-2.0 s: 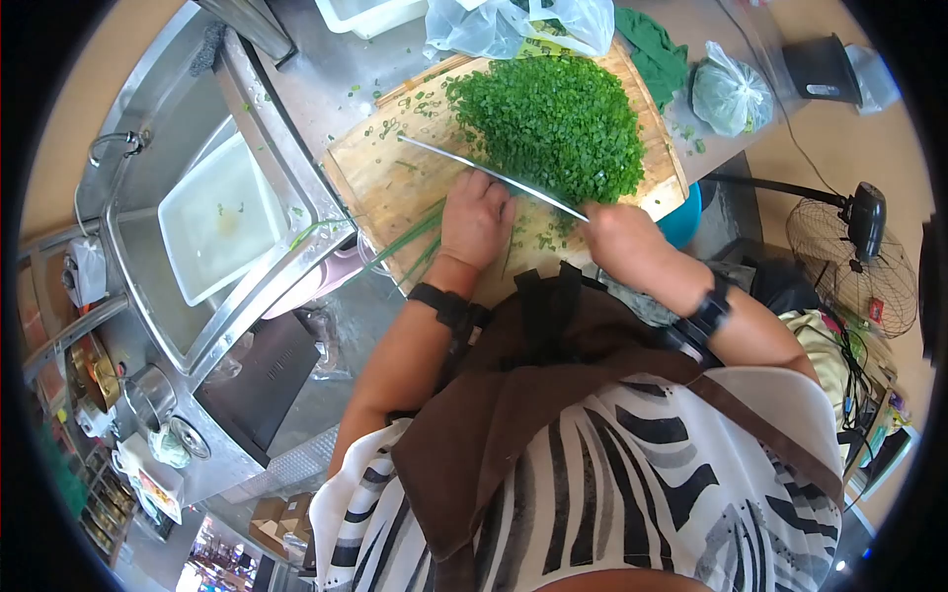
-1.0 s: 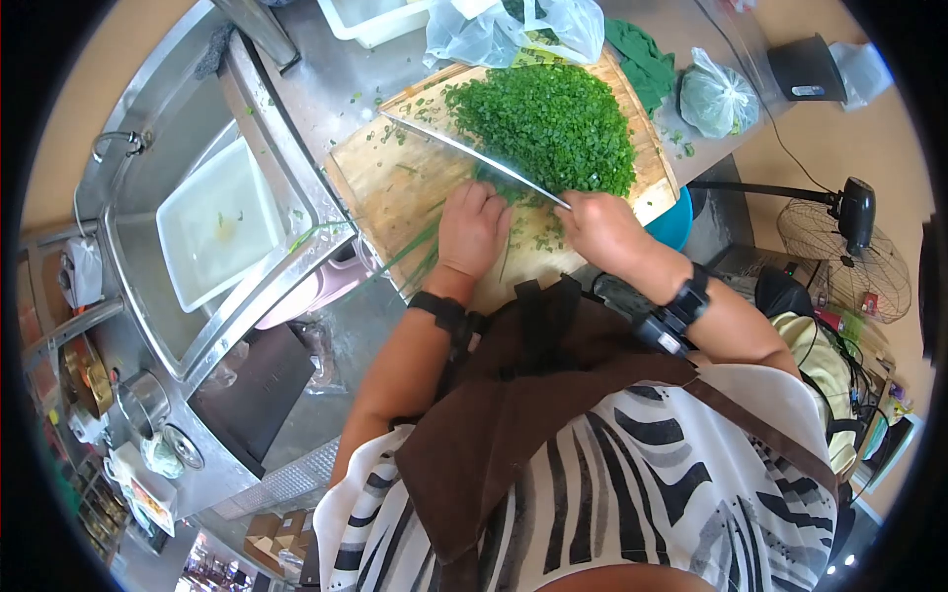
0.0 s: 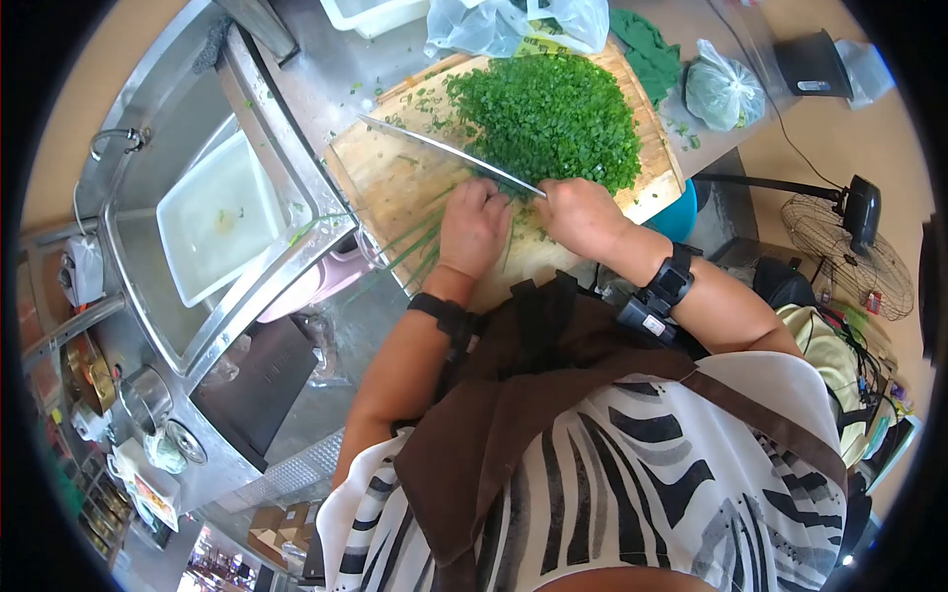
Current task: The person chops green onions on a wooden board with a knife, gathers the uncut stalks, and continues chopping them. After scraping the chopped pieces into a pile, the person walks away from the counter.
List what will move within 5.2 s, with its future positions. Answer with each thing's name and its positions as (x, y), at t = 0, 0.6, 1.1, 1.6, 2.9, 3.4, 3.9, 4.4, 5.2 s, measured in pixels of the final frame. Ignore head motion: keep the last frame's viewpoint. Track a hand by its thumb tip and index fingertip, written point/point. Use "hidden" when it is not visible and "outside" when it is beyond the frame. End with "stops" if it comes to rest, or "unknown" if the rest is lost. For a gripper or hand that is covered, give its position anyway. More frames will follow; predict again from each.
steel cleaver with wooden handle: (465, 157) (455, 177) (474, 191) (505, 203) (484, 207) (499, 219) (497, 210) (452, 186) (508, 168)
bunch of green onion stalks: (449, 219) (447, 225) (449, 228) (443, 229) (440, 248) (442, 248) (439, 247) (458, 245) (469, 209)
left hand: (507, 209)/(506, 200) (508, 215)/(505, 207) (503, 214)/(504, 208) (502, 217)/(500, 215) (502, 232)/(498, 223) (496, 234)/(496, 230) (495, 235)/(491, 234) (493, 240)/(495, 233) (476, 238)/(449, 226)
right hand: (541, 206)/(550, 206) (550, 215)/(548, 212) (561, 233)/(563, 229) (579, 247)/(588, 243) (562, 245)/(571, 243) (581, 258)/(587, 251) (581, 254)/(585, 251) (532, 224)/(534, 222) (585, 226)/(594, 228)

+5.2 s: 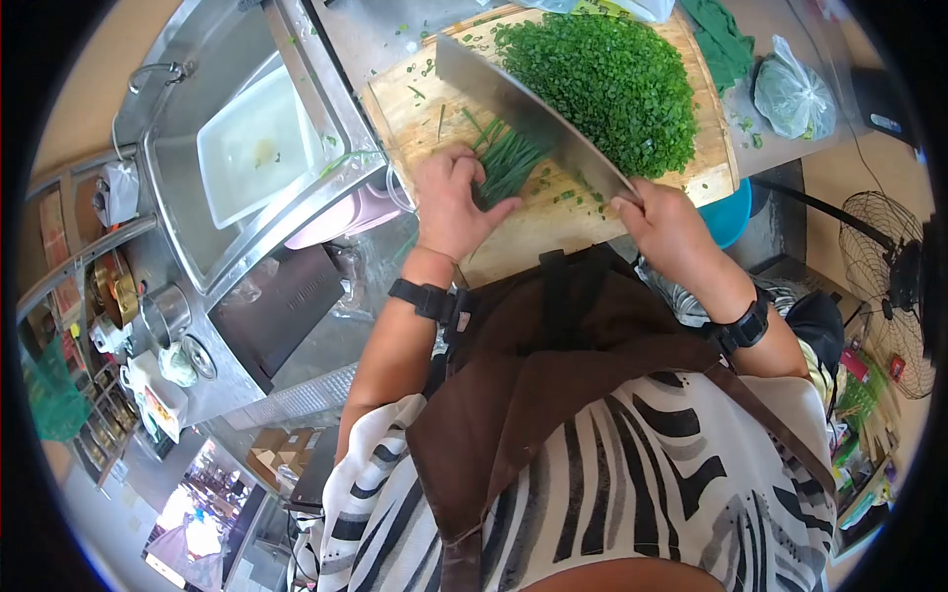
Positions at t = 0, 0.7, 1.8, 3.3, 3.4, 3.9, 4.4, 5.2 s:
steel cleaver with wooden handle: (545, 126) (512, 170) (588, 107) (538, 139) (528, 141) (508, 107) (487, 119) (526, 152)
bunch of green onion stalks: (501, 163) (502, 158) (527, 135) (499, 153) (502, 152) (497, 151) (489, 160) (483, 167)
left hand: (505, 194)/(477, 177) (498, 198)/(487, 189) (533, 153)/(506, 138) (520, 159)/(519, 155) (524, 160)/(523, 154) (527, 167)/(521, 162) (522, 168)/(522, 162) (519, 172)/(518, 167)
right hand: (619, 201)/(629, 205) (581, 229)/(597, 228) (643, 201)/(649, 202) (613, 202)/(624, 201) (616, 205)/(624, 203) (581, 168)/(592, 166) (570, 174)/(575, 171) (604, 208)/(611, 206)

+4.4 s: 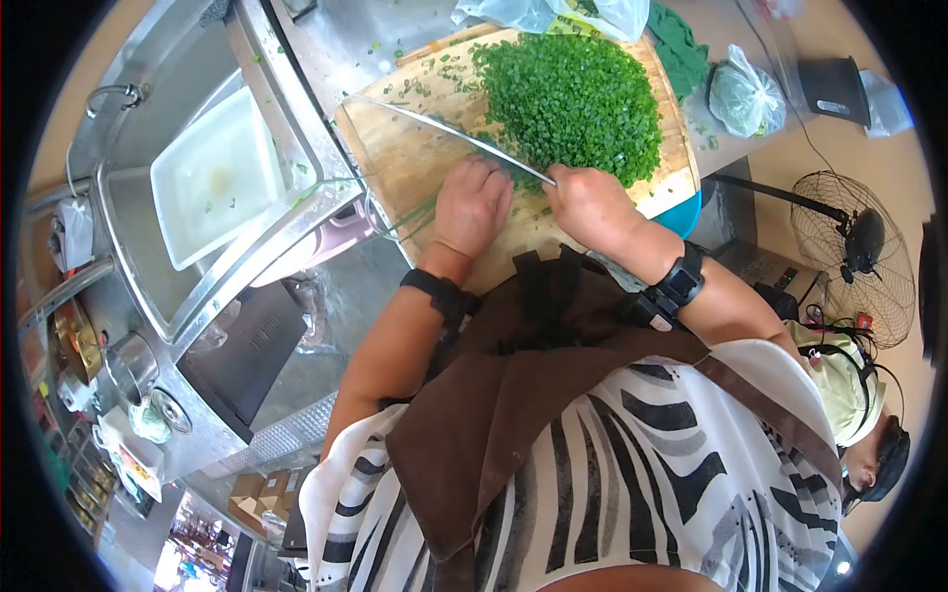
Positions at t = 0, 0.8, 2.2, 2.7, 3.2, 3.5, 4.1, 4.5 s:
steel cleaver with wooden handle: (471, 141) (514, 173) (476, 161) (478, 166) (508, 180) (465, 172) (461, 171) (506, 199)
bunch of green onion stalks: (474, 182) (469, 190) (466, 195) (465, 195) (460, 201) (459, 206) (457, 212) (459, 216)
left hand: (506, 188)/(507, 182) (504, 192)/(504, 188) (501, 198)/(499, 195) (500, 199)/(497, 196) stops
right hand: (556, 192)/(560, 189) (593, 222)/(598, 219) (557, 209)/(562, 204) (552, 213)/(564, 211) (591, 231)/(598, 224) (555, 217)/(564, 211) (543, 212)/(555, 208) (592, 246)/(598, 239)

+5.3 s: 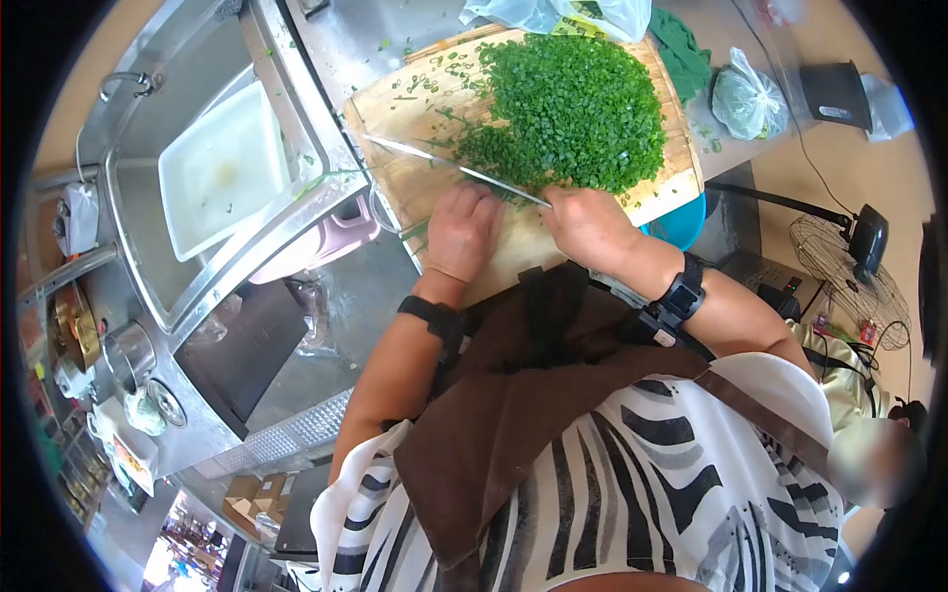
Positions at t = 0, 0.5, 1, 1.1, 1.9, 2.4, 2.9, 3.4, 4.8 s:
steel cleaver with wooden handle: (467, 170) (461, 180) (459, 181) (458, 170) (488, 197) (488, 208) (480, 193) (468, 194) (608, 101)
bunch of green onion stalks: (459, 212) (455, 216) (453, 220) (453, 217) (453, 223) (449, 229) (451, 230) (447, 234) (460, 222)
left hand: (498, 208)/(496, 204) (494, 213)/(493, 207) (490, 217)/(489, 213) (492, 216)/(490, 212) (485, 223)/(487, 217) (485, 228)/(485, 222) (482, 230)/(483, 225) (483, 231)/(482, 226) (464, 227)/(452, 207)
right hand: (558, 215)/(556, 212) (553, 219)/(560, 219) (538, 218)/(547, 215) (541, 216)/(552, 214) (574, 249)/(585, 246) (576, 253)/(584, 248) (566, 243)/(574, 240) (553, 247)/(561, 243) (638, 189)/(634, 184)

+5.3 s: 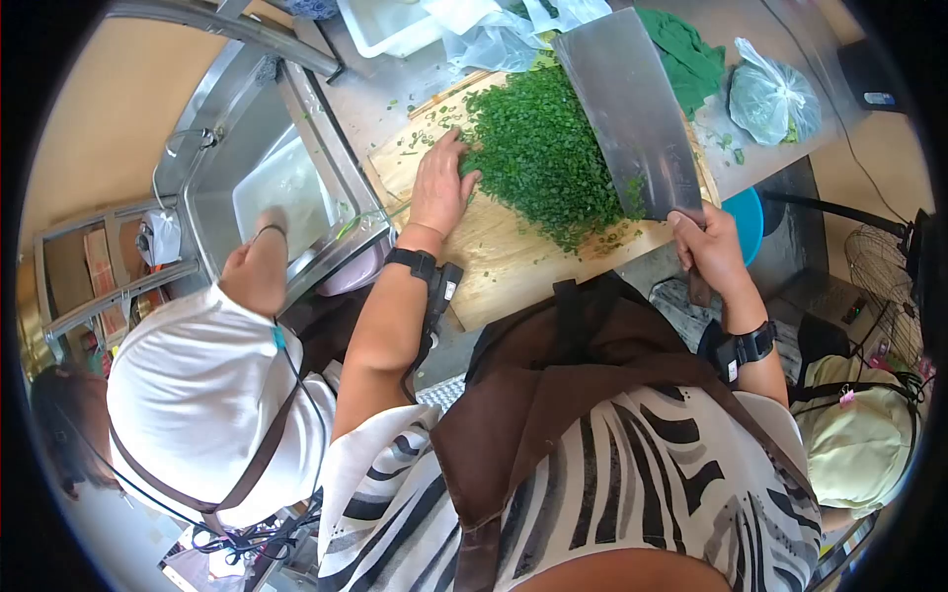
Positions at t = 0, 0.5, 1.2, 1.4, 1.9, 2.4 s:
steel cleaver with wooden handle: (634, 126) (680, 135) (667, 143) (662, 156) hidden hidden
bunch of green onion stalks: (461, 160) (448, 175) (436, 295) (442, 365) (497, 459) hidden
left hand: (474, 174)/(467, 152) (461, 171)/(459, 158) (401, 265)/(409, 262) (412, 348)/(418, 344) (493, 464)/(491, 457) (507, 456)/(510, 454)
right hand: (672, 216)/(673, 223) (706, 190)/(705, 200) (680, 186)/(698, 198) (668, 176)/(698, 186) (433, 373)/(445, 356) (427, 422)/(435, 409)

